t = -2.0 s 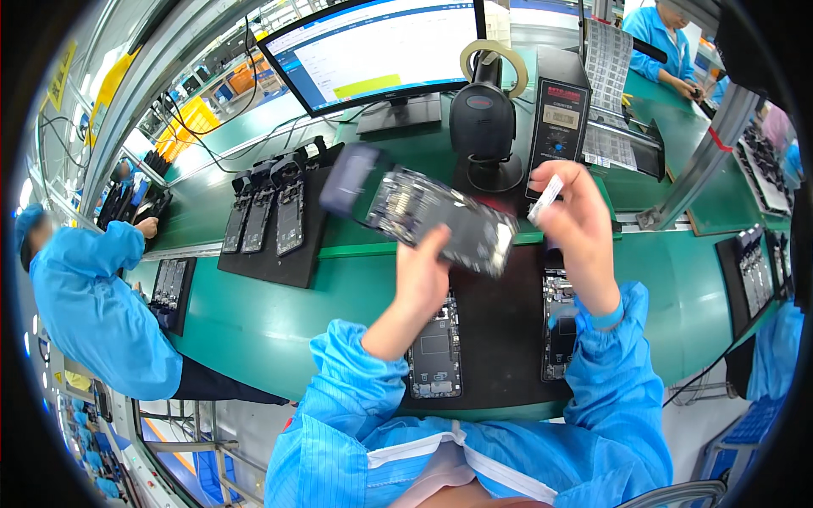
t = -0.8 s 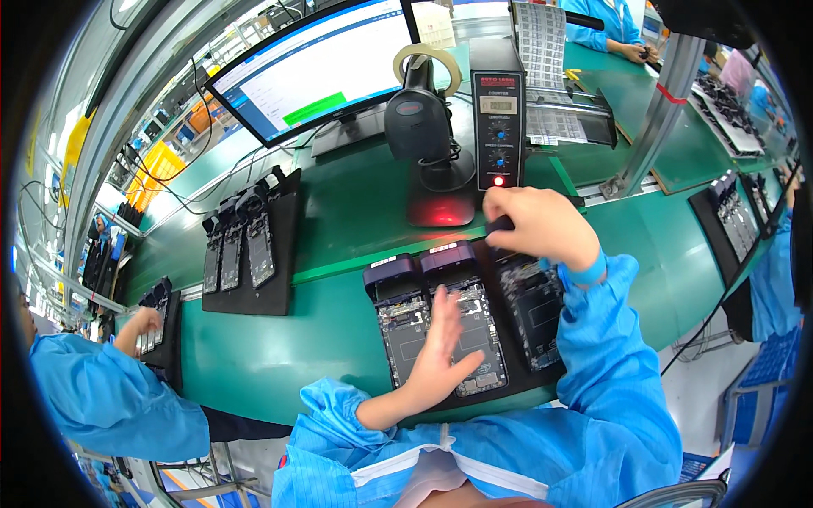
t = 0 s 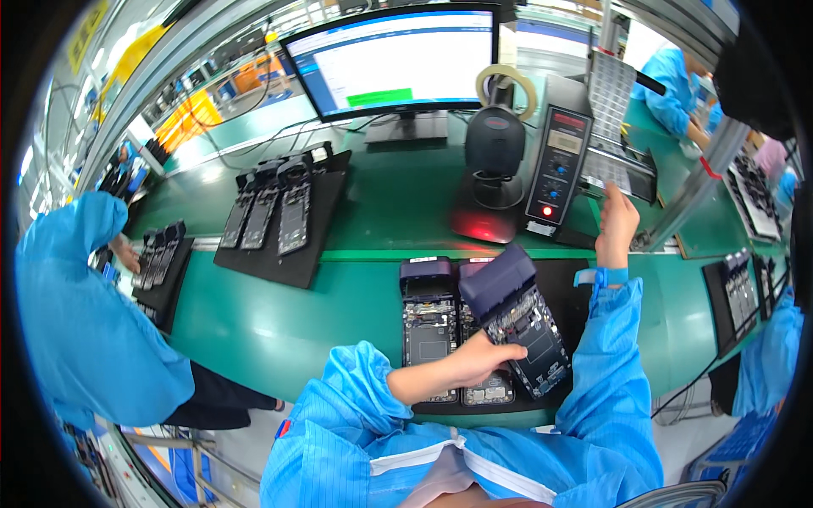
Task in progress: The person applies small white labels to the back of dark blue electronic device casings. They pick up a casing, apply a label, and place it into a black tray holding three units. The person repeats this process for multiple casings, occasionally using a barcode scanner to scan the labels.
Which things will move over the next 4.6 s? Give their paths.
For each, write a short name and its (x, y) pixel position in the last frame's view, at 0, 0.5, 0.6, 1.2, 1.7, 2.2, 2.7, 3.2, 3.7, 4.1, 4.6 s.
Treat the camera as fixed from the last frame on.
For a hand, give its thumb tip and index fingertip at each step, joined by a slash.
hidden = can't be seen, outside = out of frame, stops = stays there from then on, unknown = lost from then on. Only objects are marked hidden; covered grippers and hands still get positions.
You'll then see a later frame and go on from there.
dark blue device casing: (517, 320) (424, 212) (416, 208) (432, 239) (423, 206) (408, 212) (513, 292) (517, 293) (517, 313) (584, 327) (555, 330)
small white barcode label: (610, 185) (561, 193) (583, 202) (492, 188) (532, 205) (520, 216) (584, 341) (545, 327) (499, 300) (593, 245) (549, 260)
left hand: (525, 353)/(532, 325) (431, 216)/(444, 209) (424, 210)/(437, 205) (428, 239)/(451, 232) (433, 217)/(446, 211) (427, 221)/(426, 207) (509, 322)/(515, 264) (503, 311)/(499, 245) (513, 365)/(525, 305) (432, 368)/(406, 322) (428, 383)/(405, 342)
right hand: (607, 182)/(598, 191) (574, 179)/(568, 200) (594, 178)/(584, 200) (511, 205)/(499, 195) (543, 190)/(524, 198) (531, 198)/(520, 210) (549, 383)/(574, 323) (526, 341)/(556, 298) (589, 352)/(583, 226) (605, 327)/(617, 302) (574, 326)/(584, 303)

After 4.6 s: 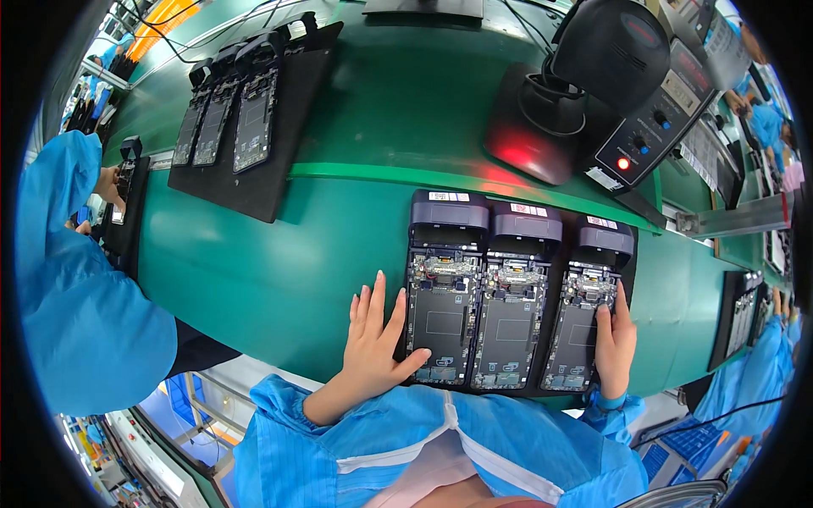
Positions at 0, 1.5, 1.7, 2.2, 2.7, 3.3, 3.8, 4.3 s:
dark blue device casing: (514, 300) (514, 300) (514, 300) (514, 300) (514, 300) (578, 326) (728, 286) (724, 166)
dark blue device casing: (584, 307) (578, 307) (577, 307) (580, 310) (580, 310) (611, 365) (723, 323) (730, 189)
dark blue device casing: (443, 290) (443, 290) (443, 290) (443, 290) (443, 290) (549, 294) (736, 261) hidden
black foam tray: (517, 304) (517, 304) (517, 304) (517, 304) (517, 304) (576, 334) (719, 293) (718, 175)
small white barcode label: (528, 210) (528, 210) (528, 210) (528, 210) (528, 210) (648, 281) hidden hidden
small white barcode label: (602, 222) (596, 223) (595, 224) (597, 222) (597, 222) (664, 305) hidden hidden
left hand: (428, 351)/(403, 296) (434, 358)/(436, 315) (435, 357)/(437, 315) (430, 354)/(421, 300) (404, 365)/(381, 313) (486, 332)/(511, 272) (705, 238)/(697, 212) (657, 290)/(676, 270)
right hand: (604, 307)/(620, 280) (594, 309)/(618, 270) (593, 310)/(617, 270) (607, 304)/(614, 284) (637, 327)/(643, 310) (628, 380)/(629, 368) (717, 355)/(715, 351) (729, 216)/(725, 223)

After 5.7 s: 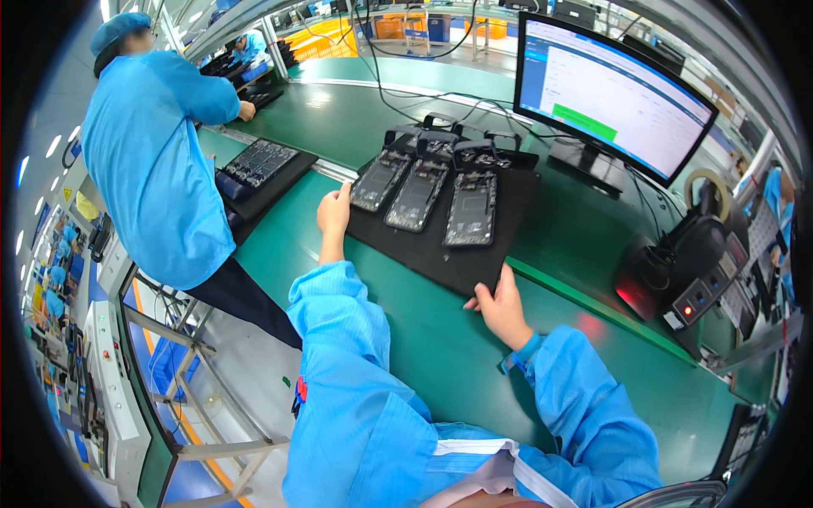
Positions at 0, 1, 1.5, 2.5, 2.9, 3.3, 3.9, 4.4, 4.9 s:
black foam tray: (441, 216) (597, 407) (606, 397) stops
dark blue device casing: (385, 171) (527, 363) (576, 372) (575, 350) (610, 255) (597, 274) (619, 249) stops
dark blue device casing: (422, 183) (593, 384) (635, 391) stops
dark blue device casing: (474, 196) (658, 415) (688, 412) stops
small white barcode label: hidden hidden hidden (693, 310) (709, 319) (682, 311) (681, 306) (672, 302) (666, 297)
left hand: (347, 185)/(344, 198) (500, 396)/(499, 351) (542, 407)/(560, 357) (580, 382)/(589, 354) (626, 264)/(638, 262) (611, 278)/(624, 277) (636, 257)/(643, 258) (635, 259)/(644, 257) (638, 267)/(640, 260)
right hand: (479, 286)/(490, 260) (647, 427)/(665, 404) (634, 442)/(661, 420) (708, 303)/(699, 305) (721, 301)/(711, 316) (691, 296)/(684, 307) (695, 292)/(683, 290) (679, 301)/(675, 295) (670, 303)/(670, 299)

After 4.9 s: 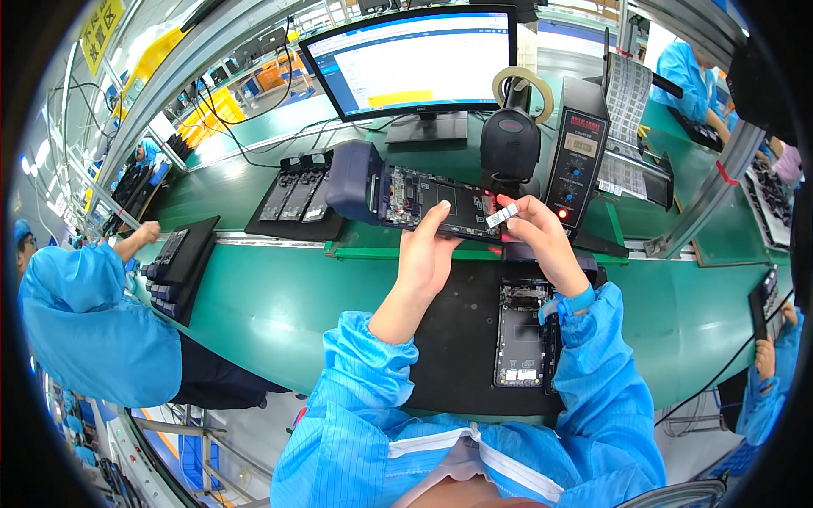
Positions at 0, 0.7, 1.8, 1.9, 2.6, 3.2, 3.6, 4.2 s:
small white barcode label: (502, 216) (530, 229) (518, 242) (517, 243) (493, 279) (507, 248) (513, 256) (513, 256)
left hand: (440, 205)/(449, 196) (452, 208)/(467, 200) (448, 207)/(466, 197) (448, 205)/(465, 196) (440, 205)/(454, 202) (456, 213)/(472, 211) (451, 211)/(472, 209) (439, 202)/(460, 195)
right hand: (508, 220)/(510, 215) (543, 203)/(538, 222) (532, 216)/(535, 234) (530, 217)/(534, 236) (505, 254)/(515, 267) (518, 222)/(522, 242) (528, 226)/(530, 247) (527, 228)/(528, 250)

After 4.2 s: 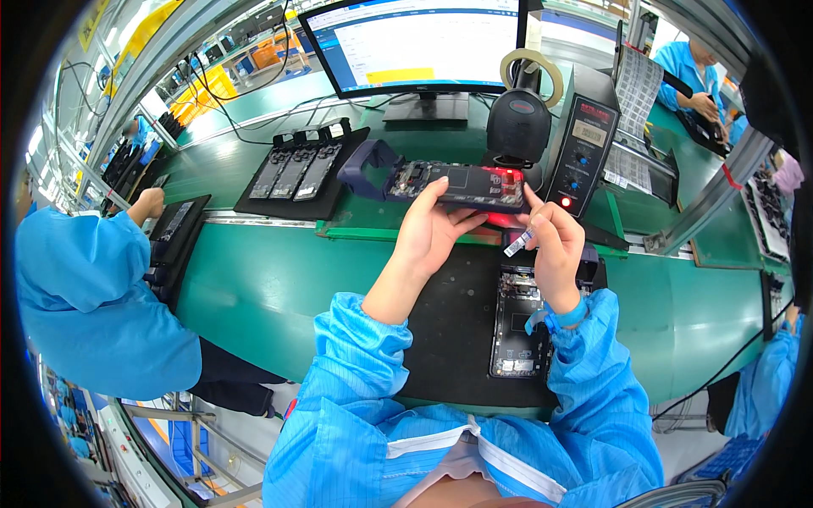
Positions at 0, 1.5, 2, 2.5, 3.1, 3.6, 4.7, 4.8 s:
dark blue device casing: (434, 182) (435, 320) stops
dark blue device casing: (516, 314) (516, 314) (522, 308) (494, 314) (433, 182) (501, 260) (500, 350) (500, 350)
dark blue device casing: (578, 279) (578, 279) (578, 279) (578, 279) (578, 279) (578, 279) (546, 321) (551, 319)
small white barcode label: (518, 243) (454, 240) (443, 246) stops
small white barcode label: hidden hidden (619, 181) (519, 178) (618, 206) (517, 255) (497, 240) (497, 240)
left hand: (441, 182)/(463, 176) (434, 326)/(412, 273) (506, 345)/(491, 291) (502, 354)/(517, 321) (450, 184)/(458, 178) (502, 293)/(502, 276) (544, 358)/(546, 334) (542, 352)/(546, 334)
right hand: (535, 214)/(534, 236) (647, 194)/(638, 203) (628, 181)/(622, 183) (542, 186)/(530, 188) (628, 179)/(618, 192) (515, 271)/(533, 243) (567, 227)/(572, 229) (647, 187)/(634, 210)

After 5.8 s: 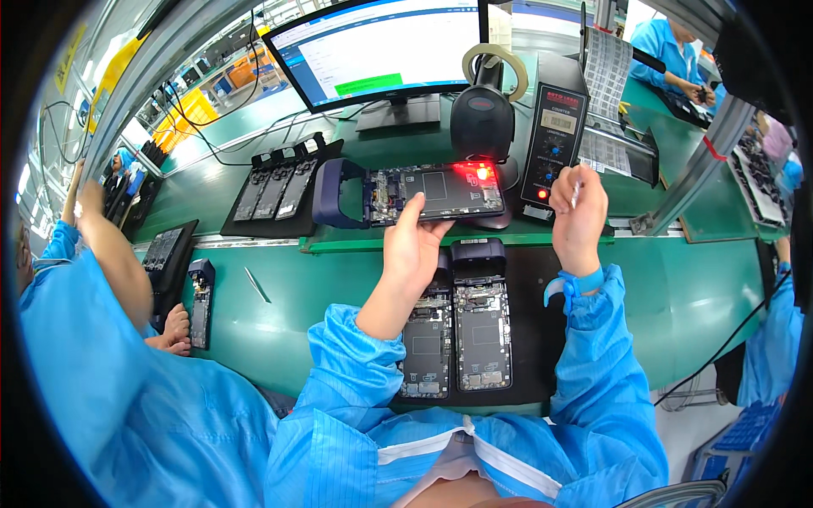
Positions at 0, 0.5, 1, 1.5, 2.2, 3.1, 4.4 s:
dark blue device casing: (410, 193) (491, 265) (506, 271) (493, 281) (577, 324) (548, 325) (548, 330)
small white barcode label: (575, 193) (575, 312) (545, 299) (505, 280) (583, 245) (553, 261) (551, 263)
left hand: (417, 196)/(429, 190) (501, 281)/(498, 229) (500, 290)/(500, 227) (517, 318)/(524, 257) (419, 354)/(398, 319) (424, 364)/(405, 321) (391, 353)/(368, 317)
right hand: (582, 164)/(574, 188) (534, 349)/(566, 280) (512, 327)/(550, 283) (506, 359)/(506, 264) (596, 324)/(604, 305) (567, 305)/(577, 314) (584, 316)/(587, 314)

